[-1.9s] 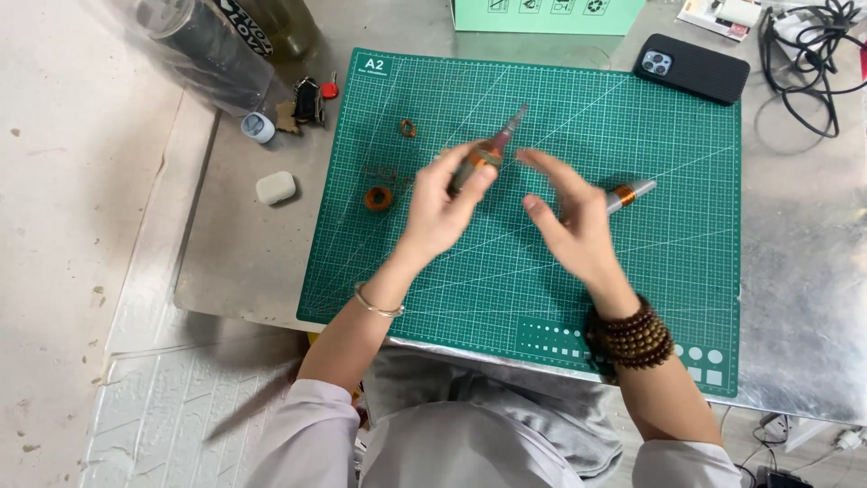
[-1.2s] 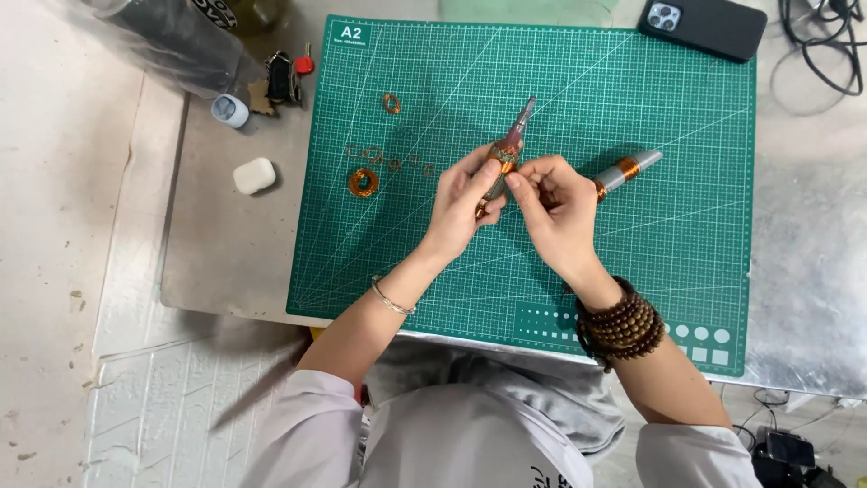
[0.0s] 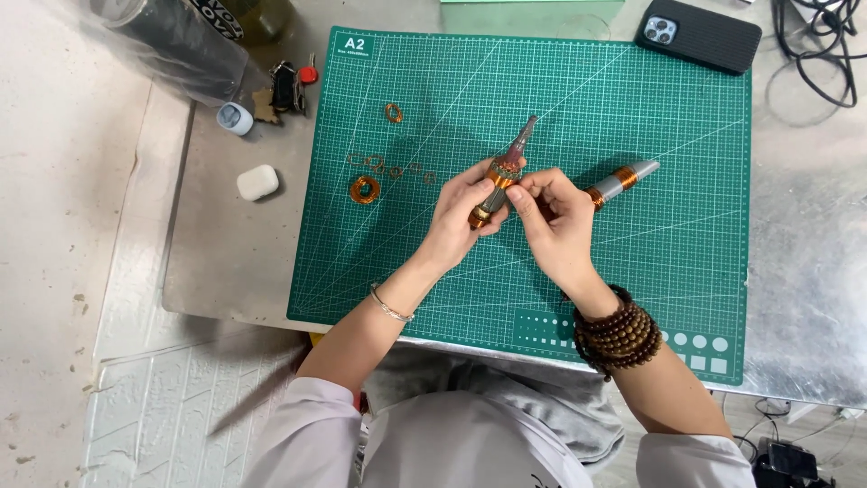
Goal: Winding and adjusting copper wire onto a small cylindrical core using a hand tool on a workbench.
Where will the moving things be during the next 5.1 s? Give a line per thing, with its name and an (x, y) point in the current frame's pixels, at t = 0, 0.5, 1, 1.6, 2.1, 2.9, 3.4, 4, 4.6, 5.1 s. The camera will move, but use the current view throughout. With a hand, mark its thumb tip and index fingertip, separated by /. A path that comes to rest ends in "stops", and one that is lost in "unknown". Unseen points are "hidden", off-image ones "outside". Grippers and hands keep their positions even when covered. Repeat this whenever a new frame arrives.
left hand: (495, 181)/(520, 162) (484, 175)/(518, 162) (490, 191)/(507, 156) (491, 198)/(512, 163) (488, 190)/(515, 165) (498, 193)/(513, 159) (500, 187)/(515, 152) (490, 179)/(514, 162) (493, 192)/(516, 169) (498, 182)/(517, 159)

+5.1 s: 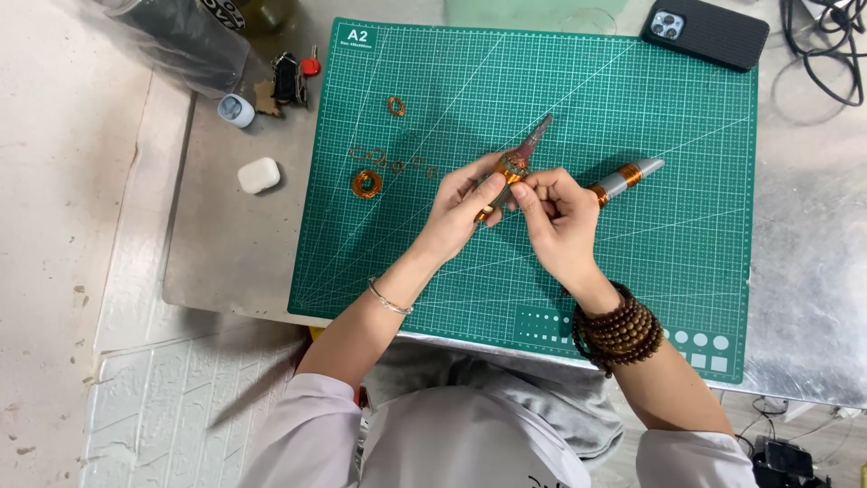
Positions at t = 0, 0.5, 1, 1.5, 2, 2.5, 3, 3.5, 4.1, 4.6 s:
copper-wound motor rotor with shaft: (509, 172) (506, 172) (497, 160) (508, 180) (503, 180) (462, 185) (419, 176) (331, 182) (57, 136) outside
gray pointed spool of copper wire: (619, 180) (619, 180) (619, 180) (619, 180) (619, 180) (619, 189) (580, 196) (593, 142) (576, 151) (599, 152)
left hand: (503, 177)/(522, 154) (490, 168)/(516, 154) (498, 173)/(509, 149) (519, 192)/(520, 158) (510, 195)/(512, 158) (470, 203)/(468, 153) (435, 199)/(423, 135) (350, 246)/(334, 108) (46, 182)/(22, 74) outside/(7, 61)
right hand: (510, 180)/(510, 190) (519, 185)/(516, 198) (511, 187)/(512, 191) (521, 197)/(517, 202) (529, 194)/(522, 202) (545, 185)/(540, 193) (571, 162)/(561, 171) (587, 142)/(582, 158) (622, 133)/(615, 148) (650, 124)/(648, 140)

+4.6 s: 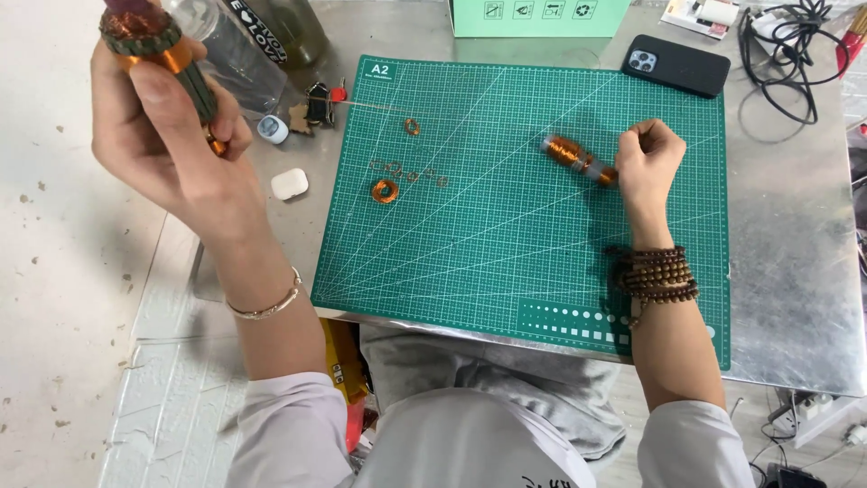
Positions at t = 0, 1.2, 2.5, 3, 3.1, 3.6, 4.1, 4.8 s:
copper-wound motor rotor with shaft: (156, 54) (506, 157) (506, 174) (510, 168) (512, 164) (502, 172) (512, 168) (503, 175)
gray pointed spool of copper wire: (587, 163) (612, 160) stops
left hand: (139, 79)/(187, 48) (507, 165)/(515, 149) (499, 183)/(516, 162) (503, 176)/(521, 154) (499, 168)/(518, 146) (493, 181)/(512, 159) (498, 173)/(519, 153) (496, 184)/(513, 162)
right hand: (629, 137)/(627, 150) (519, 172)/(524, 162) (514, 178)/(512, 186) (513, 174)/(511, 181) (518, 171)/(516, 179) (515, 177)/(512, 185) (511, 170)/(508, 181) (509, 180)/(506, 190)

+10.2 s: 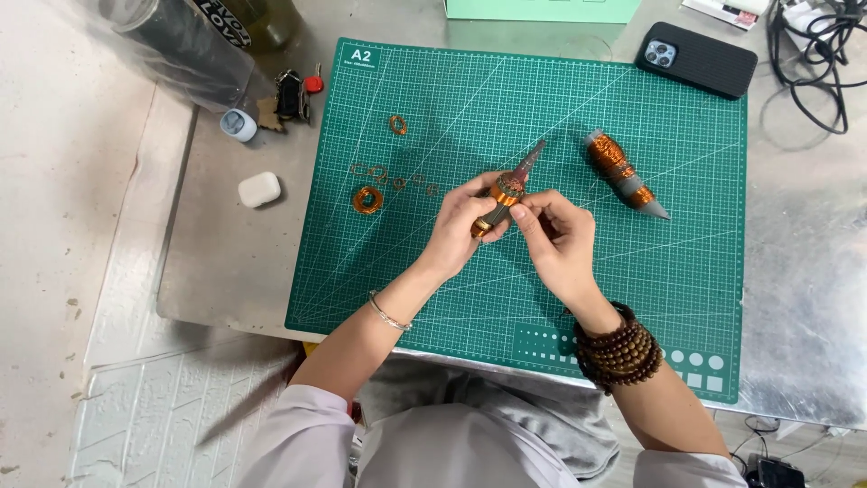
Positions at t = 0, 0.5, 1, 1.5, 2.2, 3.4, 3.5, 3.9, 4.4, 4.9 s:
left hand: (494, 202)/(520, 179) (489, 204)/(516, 181) (492, 198)/(518, 184) (495, 191)/(521, 178) (490, 190)/(520, 173) (482, 189)/(511, 171) (482, 188)/(512, 171) (486, 192)/(513, 172) (506, 207)/(519, 176) (505, 203)/(520, 174)

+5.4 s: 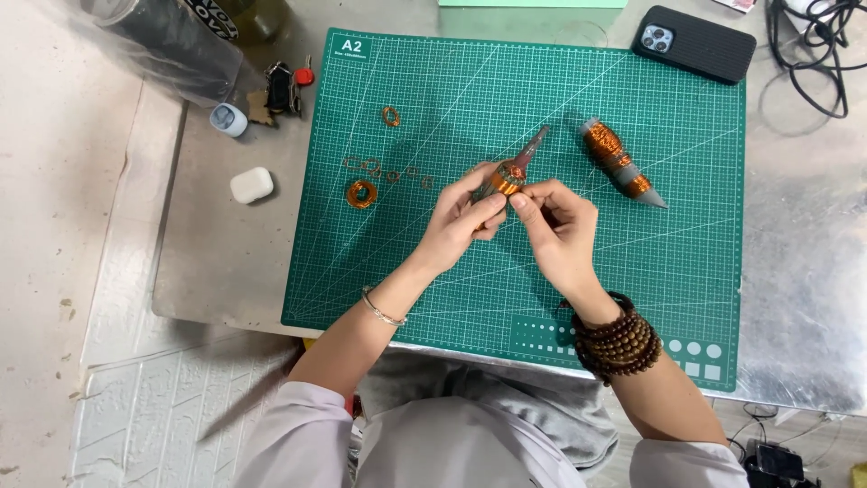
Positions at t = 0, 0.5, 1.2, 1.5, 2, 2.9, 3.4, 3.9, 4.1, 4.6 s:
left hand: (505, 197)/(518, 162) (501, 199)/(521, 171) (496, 196)/(517, 162) (489, 185)/(511, 161) (492, 188)/(513, 153) (501, 187)/(515, 152) (500, 189)/(511, 157) (487, 181)/(512, 159) (486, 176)/(510, 151) (493, 188)/(510, 156)

